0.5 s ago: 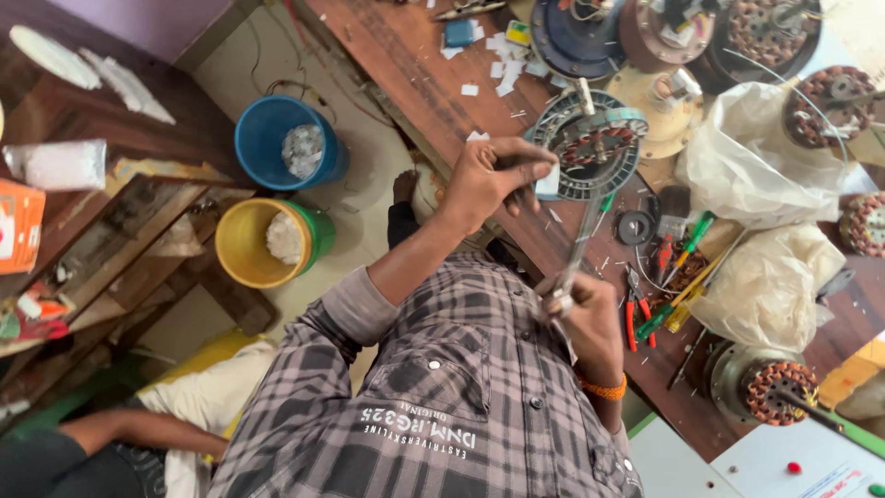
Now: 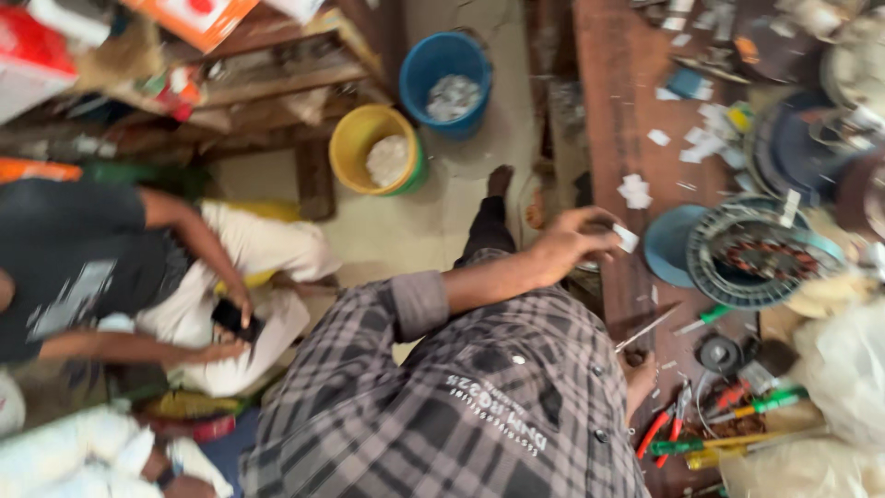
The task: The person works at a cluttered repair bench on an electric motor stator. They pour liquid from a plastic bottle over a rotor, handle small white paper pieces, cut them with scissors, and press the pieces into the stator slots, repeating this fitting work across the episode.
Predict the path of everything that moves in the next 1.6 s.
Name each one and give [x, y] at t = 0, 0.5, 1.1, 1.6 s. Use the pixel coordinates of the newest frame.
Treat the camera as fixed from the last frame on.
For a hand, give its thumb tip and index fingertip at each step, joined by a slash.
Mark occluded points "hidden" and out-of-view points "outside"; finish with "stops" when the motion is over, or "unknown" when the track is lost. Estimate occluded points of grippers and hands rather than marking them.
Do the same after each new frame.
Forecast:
small white paper piece: [625, 238] [659, 288] [681, 273] hidden
left hand: [617, 236]/[621, 225] [656, 290]/[654, 279] [666, 282]/[666, 271] [649, 314]/[677, 306]
right hand: [616, 334]/[634, 334] [676, 328]/[675, 314] [680, 281]/[694, 276] [674, 292]/[679, 303]

